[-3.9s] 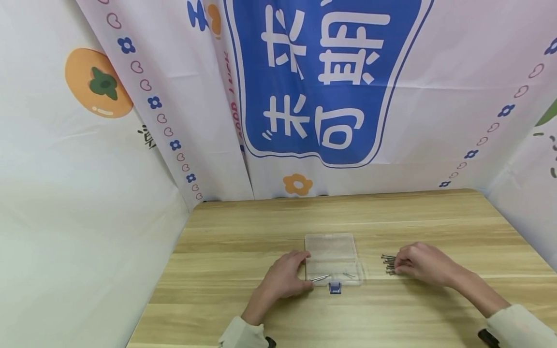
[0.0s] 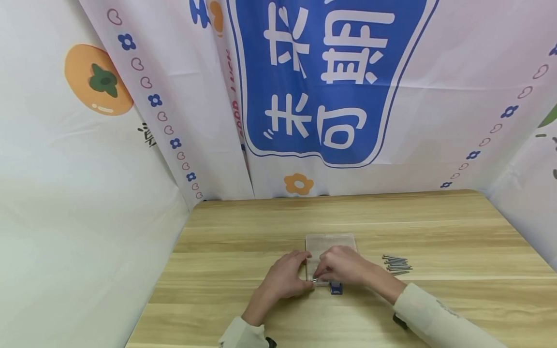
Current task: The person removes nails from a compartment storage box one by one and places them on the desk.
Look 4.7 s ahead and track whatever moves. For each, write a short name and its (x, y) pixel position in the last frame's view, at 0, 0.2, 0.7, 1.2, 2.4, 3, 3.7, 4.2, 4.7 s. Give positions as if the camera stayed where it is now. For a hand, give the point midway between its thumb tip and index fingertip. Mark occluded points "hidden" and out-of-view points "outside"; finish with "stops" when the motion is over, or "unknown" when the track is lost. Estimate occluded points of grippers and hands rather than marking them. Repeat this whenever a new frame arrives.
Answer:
long silver nail: (317, 280) (316, 280) (315, 280) (316, 281) (330, 273) (347, 268) (366, 269) (383, 270) (394, 274)
right hand: (308, 279) (308, 279) (308, 279) (309, 280) (321, 272) (338, 268) (357, 269) (371, 271) (381, 272)

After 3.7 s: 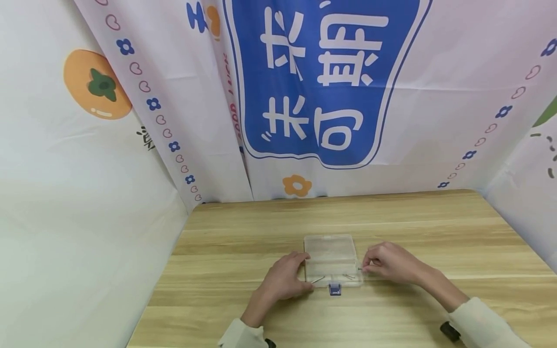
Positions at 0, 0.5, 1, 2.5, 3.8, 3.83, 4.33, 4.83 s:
long silver nail: (365, 269) (381, 270) (392, 274) hidden hidden hidden hidden hidden
right hand: (355, 269) (370, 271) (379, 272) (380, 274) (351, 268) (350, 268) (337, 271) (326, 273)

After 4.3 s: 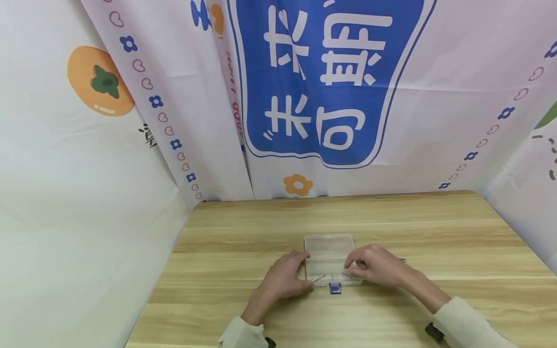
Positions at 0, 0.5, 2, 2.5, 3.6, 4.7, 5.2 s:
long silver nail: (319, 278) (319, 278) (319, 279) (319, 278) (326, 270) (357, 267) (371, 267)
right hand: (337, 270) (326, 272) (312, 278) (310, 280) (312, 271) (352, 265) (365, 265)

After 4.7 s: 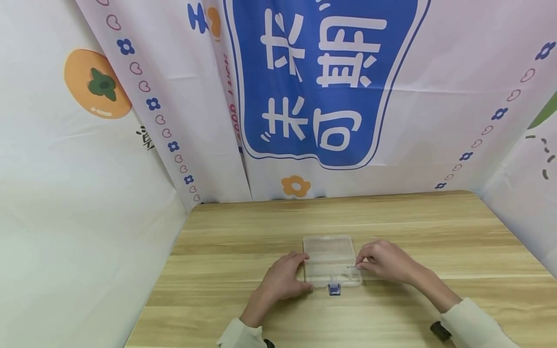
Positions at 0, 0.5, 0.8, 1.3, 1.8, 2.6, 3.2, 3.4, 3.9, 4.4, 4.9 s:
long silver nail: (355, 267) (369, 267) (381, 269) (394, 270) (395, 270) hidden hidden hidden hidden hidden hidden
right hand: (349, 265) (362, 266) (372, 268) (386, 269) (388, 269) (378, 270) (360, 269) (354, 268) (346, 270) (340, 276) (338, 277)

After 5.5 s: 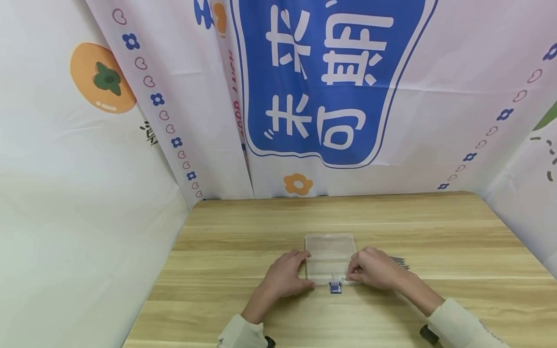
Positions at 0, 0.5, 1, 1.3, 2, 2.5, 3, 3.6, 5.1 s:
small silver nail: (348, 276) (349, 276) (348, 276) (347, 275) (354, 272) (369, 272) (387, 277) (397, 279) hidden
right hand: (339, 278) (339, 277) (338, 278) (338, 277) (345, 269) (361, 270) (379, 274) (390, 277) (358, 271)

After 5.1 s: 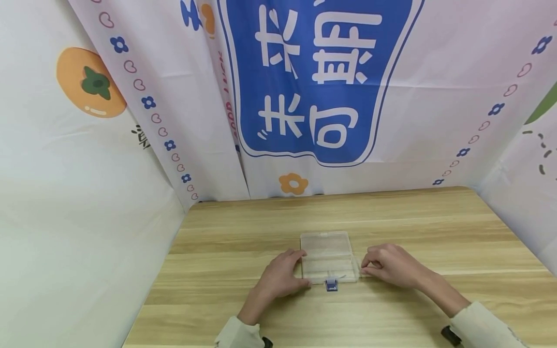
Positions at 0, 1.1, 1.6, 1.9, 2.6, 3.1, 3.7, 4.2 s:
small silver nail: (342, 276) (342, 276) (341, 276) (341, 276) (341, 274) (345, 270) (364, 269) (376, 274)
right hand: (353, 269) (340, 271) (334, 275) (334, 275) (333, 274) (338, 269) (357, 268) (369, 271)

